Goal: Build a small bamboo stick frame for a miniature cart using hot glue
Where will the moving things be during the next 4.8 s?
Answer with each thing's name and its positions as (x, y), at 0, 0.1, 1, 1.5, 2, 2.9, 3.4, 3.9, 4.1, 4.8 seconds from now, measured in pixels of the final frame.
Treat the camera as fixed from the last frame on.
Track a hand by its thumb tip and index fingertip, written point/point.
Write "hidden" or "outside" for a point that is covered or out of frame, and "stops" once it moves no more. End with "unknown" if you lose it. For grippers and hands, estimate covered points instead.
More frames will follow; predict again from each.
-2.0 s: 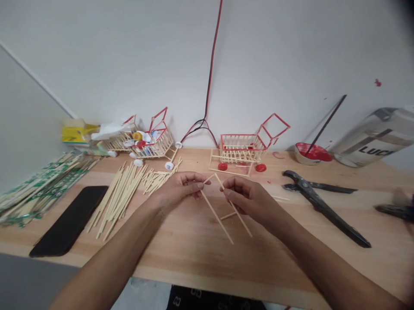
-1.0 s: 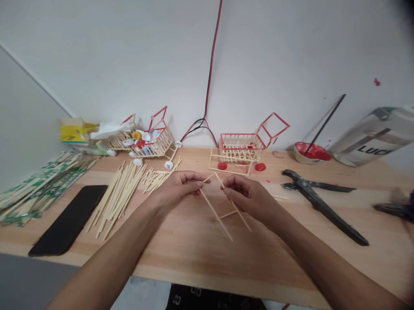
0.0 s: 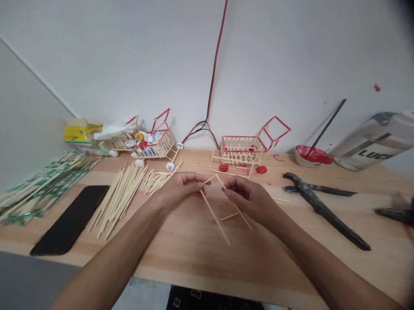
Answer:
left hand: (207, 186)/(210, 183) (207, 186)/(210, 183) (208, 186)/(210, 183) (208, 186)/(210, 182) (208, 186)/(211, 183) (207, 185)/(211, 183) (207, 185)/(210, 184) (206, 185)/(210, 184) (205, 185)/(210, 184) (204, 176)/(209, 183)

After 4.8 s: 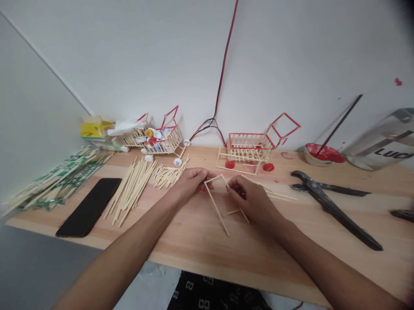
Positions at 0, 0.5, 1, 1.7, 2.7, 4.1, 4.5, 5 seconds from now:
left hand: (211, 170)/(216, 177) (214, 181)/(216, 178) stops

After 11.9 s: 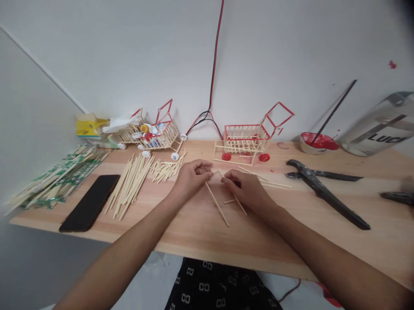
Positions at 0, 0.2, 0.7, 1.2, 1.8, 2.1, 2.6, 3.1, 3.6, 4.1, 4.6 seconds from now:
left hand: (212, 173)/(213, 166) (212, 174)/(215, 171) (212, 174)/(216, 174) stops

